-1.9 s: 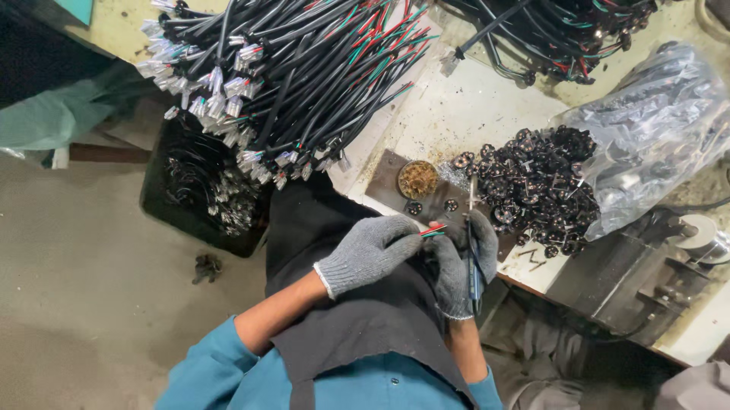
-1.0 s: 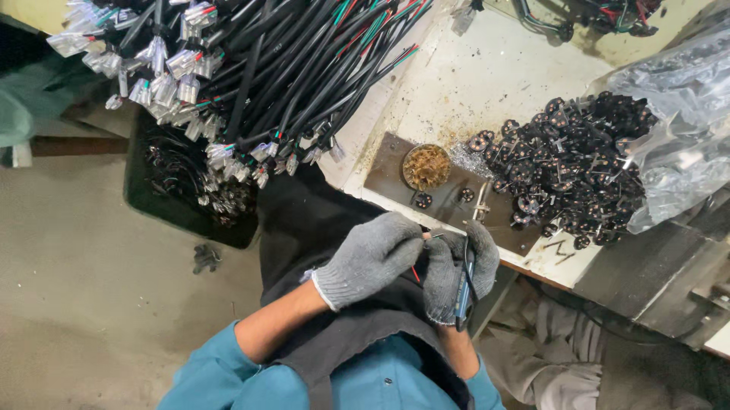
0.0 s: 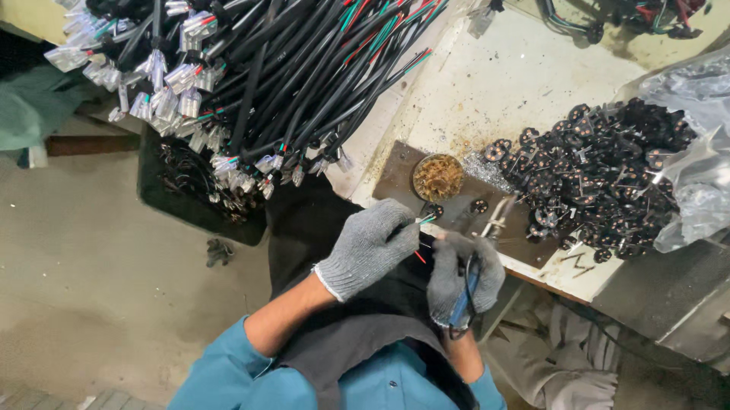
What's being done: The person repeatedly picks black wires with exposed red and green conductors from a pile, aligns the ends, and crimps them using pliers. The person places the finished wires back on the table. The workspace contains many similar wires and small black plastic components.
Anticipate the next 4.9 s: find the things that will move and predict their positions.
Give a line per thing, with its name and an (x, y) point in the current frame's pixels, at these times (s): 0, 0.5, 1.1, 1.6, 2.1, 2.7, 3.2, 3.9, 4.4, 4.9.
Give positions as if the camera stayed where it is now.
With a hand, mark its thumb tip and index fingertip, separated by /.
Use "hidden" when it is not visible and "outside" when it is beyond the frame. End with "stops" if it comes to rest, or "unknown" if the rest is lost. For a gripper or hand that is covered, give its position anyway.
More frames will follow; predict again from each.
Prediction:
blue-handled soldering iron: (474, 269) (544, 221) (474, 255) (457, 262) (466, 268) (464, 263) (465, 263) (457, 265) (456, 262) (489, 275)
black cable with red and green leads: (382, 241) (425, 191) (375, 206) (377, 213) (367, 222) (365, 219) (362, 216) (361, 221) (365, 217) (357, 231)
left hand: (414, 232)/(409, 224) (466, 177)/(458, 169) (423, 207)/(414, 199) (426, 222)/(416, 209) (418, 228)/(407, 216) (416, 223)/(405, 216) (415, 223)/(401, 215) (416, 228)/(402, 220) (421, 223)/(406, 215) (409, 234)/(396, 232)
right hand: (442, 243)/(469, 239) (542, 201)/(549, 183) (456, 241)/(463, 226) (446, 249)/(450, 241) (459, 258)/(459, 243) (454, 255)/(455, 241) (444, 240)/(456, 239) (442, 251)/(441, 244) (445, 247)/(445, 242) (493, 267)/(490, 255)

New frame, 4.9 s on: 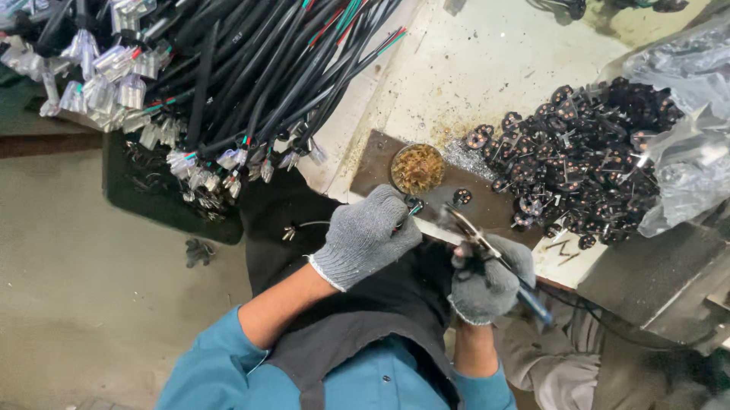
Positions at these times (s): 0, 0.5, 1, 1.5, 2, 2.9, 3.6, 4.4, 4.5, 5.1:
blue-handled soldering iron: (500, 262) (490, 250) (455, 226) (446, 220) (509, 271) (456, 252) (489, 227) (449, 234) (432, 227) (423, 225)
black cable with red and green leads: (354, 223) (344, 227) (324, 215) (329, 211) (342, 223) (366, 244) (343, 229) stops
round black plastic contact disc: (415, 205) (411, 206) (391, 194) (392, 195) (400, 206) (418, 226) (401, 220) (403, 218) (405, 216) (399, 209)
left hand: (412, 223)/(398, 221) (403, 222)/(391, 221) (381, 209)/(367, 206) (387, 210)/(371, 207) (399, 222)/(385, 212) (407, 254)/(412, 234) (387, 216)/(379, 204) (393, 214)/(380, 205) (392, 212)/(382, 202) (398, 219)/(380, 204)
right hand: (504, 253)/(499, 240) (481, 227)/(497, 218) (431, 221)/(437, 207) (444, 207)/(447, 191) (489, 238)/(504, 228) (423, 249)/(442, 237) (447, 211)/(485, 208) (404, 230)/(438, 212) (388, 227)/(415, 210) (401, 209)/(412, 207)

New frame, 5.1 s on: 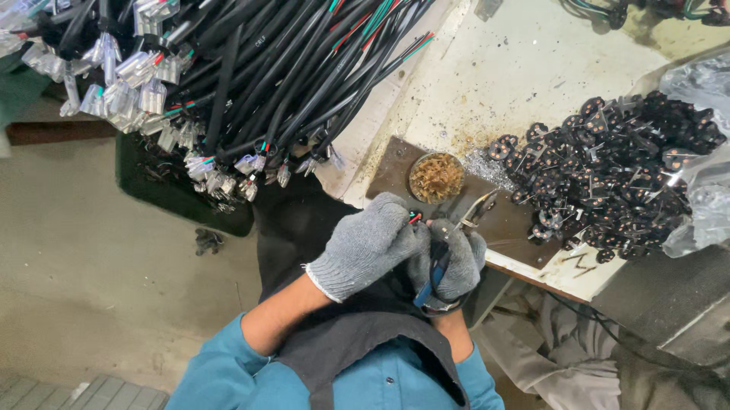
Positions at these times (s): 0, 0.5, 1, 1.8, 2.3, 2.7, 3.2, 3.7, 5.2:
blue-handled soldering iron: (445, 245) (445, 248) (444, 249) (440, 251) (466, 273) (457, 274) (461, 278) (475, 274) (477, 279)
right hand: (424, 227)/(435, 226) (423, 232)/(437, 227) (422, 232)/(435, 228) (421, 236)/(433, 231) (454, 270)/(457, 250) (441, 264)/(443, 252) (447, 260)/(448, 252) (463, 262)/(463, 246) (463, 268)/(462, 251)

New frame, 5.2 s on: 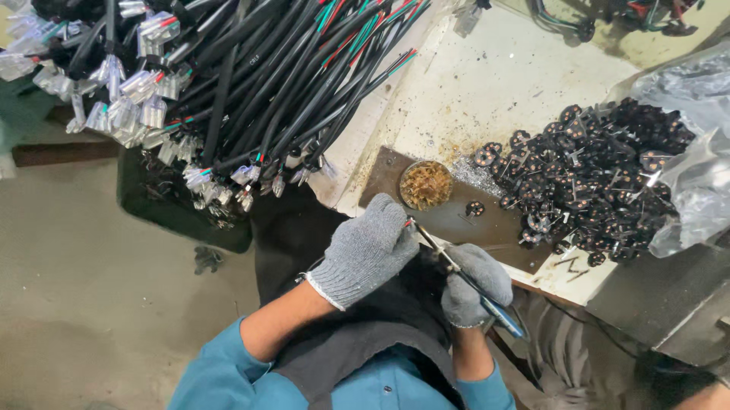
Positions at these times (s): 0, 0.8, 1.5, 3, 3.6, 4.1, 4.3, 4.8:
blue-handled soldering iron: (468, 280) (494, 277) (484, 264) (458, 275) (480, 249) (475, 257) (480, 247) (512, 308)
black cable with red and green leads: (360, 248) (358, 259) (361, 258) (347, 263) (342, 285) hidden hidden hidden
round black plastic contact disc: (409, 222) (410, 230) (412, 231) (398, 232) (389, 234) hidden hidden hidden
left hand: (413, 239)/(399, 225) (413, 246)/(400, 232) (411, 245)/(400, 235) (400, 246)/(385, 239) (359, 269)/(365, 249) outside (412, 188)/(426, 144) (322, 143)/(304, 141)
right hand: (453, 269)/(452, 253) (486, 253)/(496, 235) (485, 241)/(494, 233) (458, 254)/(462, 245) (466, 236)/(476, 226) (462, 241)/(479, 232) (470, 232)/(484, 226) (490, 279)/(491, 272)

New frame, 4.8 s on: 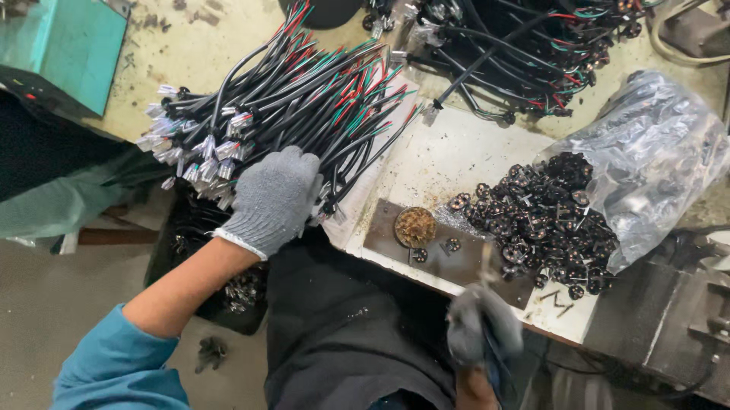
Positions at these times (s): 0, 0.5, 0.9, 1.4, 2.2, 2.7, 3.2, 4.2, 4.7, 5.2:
blue-handled soldering iron: (488, 319) (497, 290) (453, 292) (474, 291) (468, 296) (475, 297) (481, 315) (462, 323) (461, 311) (485, 307)
black cable with red and green leads: hidden (369, 294) (364, 307) (384, 301) (374, 302) (348, 264) (358, 271) stops
left hand: (319, 180)/(307, 178) (396, 293)/(407, 278) (395, 301)/(398, 299) (417, 290)/(416, 286) (414, 305)/(411, 299) (397, 242)/(392, 241) (406, 262)/(401, 256) (419, 269)/(406, 260) stops
right hand: (465, 295)/(464, 288) (452, 293)/(481, 267) (428, 298)/(455, 270) (435, 294)/(466, 268) (427, 311)/(460, 278) (457, 285)/(480, 272) (472, 306)/(472, 292) (451, 300)/(448, 297) (450, 300)/(452, 288) (476, 305)/(474, 289)

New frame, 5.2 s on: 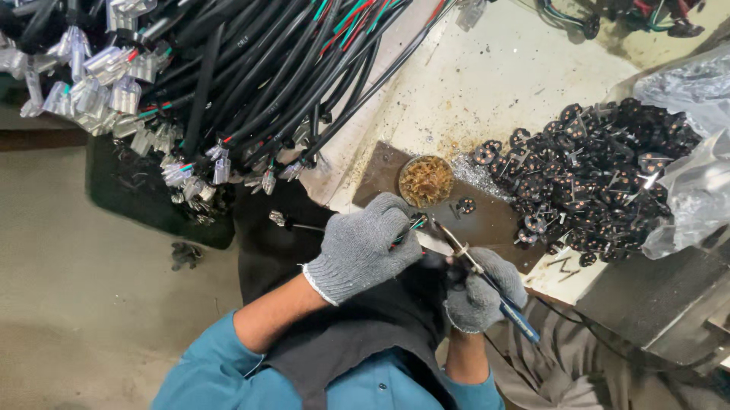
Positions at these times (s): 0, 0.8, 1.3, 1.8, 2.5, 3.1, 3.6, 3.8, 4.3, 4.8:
blue-handled soldering iron: (485, 277) (464, 285) (469, 281) (472, 280) (518, 270) (487, 253) (481, 248) (481, 247) (478, 245) (434, 250)
black cable with red and green leads: (348, 233) (347, 234) (348, 233) (349, 233) (345, 237) (337, 236) (339, 235) (338, 234) (339, 234) (303, 229)
round black plastic contact disc: (420, 220) (420, 219) (419, 220) (420, 221) (420, 223) (413, 226) (414, 225) (414, 226) (414, 227) (375, 201)
round black plastic contact disc: (465, 206) (465, 206) (465, 206) (465, 206) (465, 206) (453, 219) (436, 223) (437, 222) (435, 217) (415, 216)
left hand: (418, 238)/(406, 226) (420, 242)/(403, 233) (417, 238)/(402, 232) (417, 233)/(406, 225) (414, 239)/(401, 233) (407, 240)/(391, 238) (406, 240)/(392, 235) (407, 243)/(392, 236) (406, 243)/(393, 236) (370, 221)/(355, 215)
right hand: (477, 276)/(475, 252) (447, 271)/(451, 253) (453, 268)/(450, 252) (454, 269)/(451, 254) (507, 261)/(538, 236) (454, 227)/(507, 213) (433, 232)/(483, 214) (440, 231)/(492, 216) (439, 228)/(488, 215) (419, 227)/(430, 221)

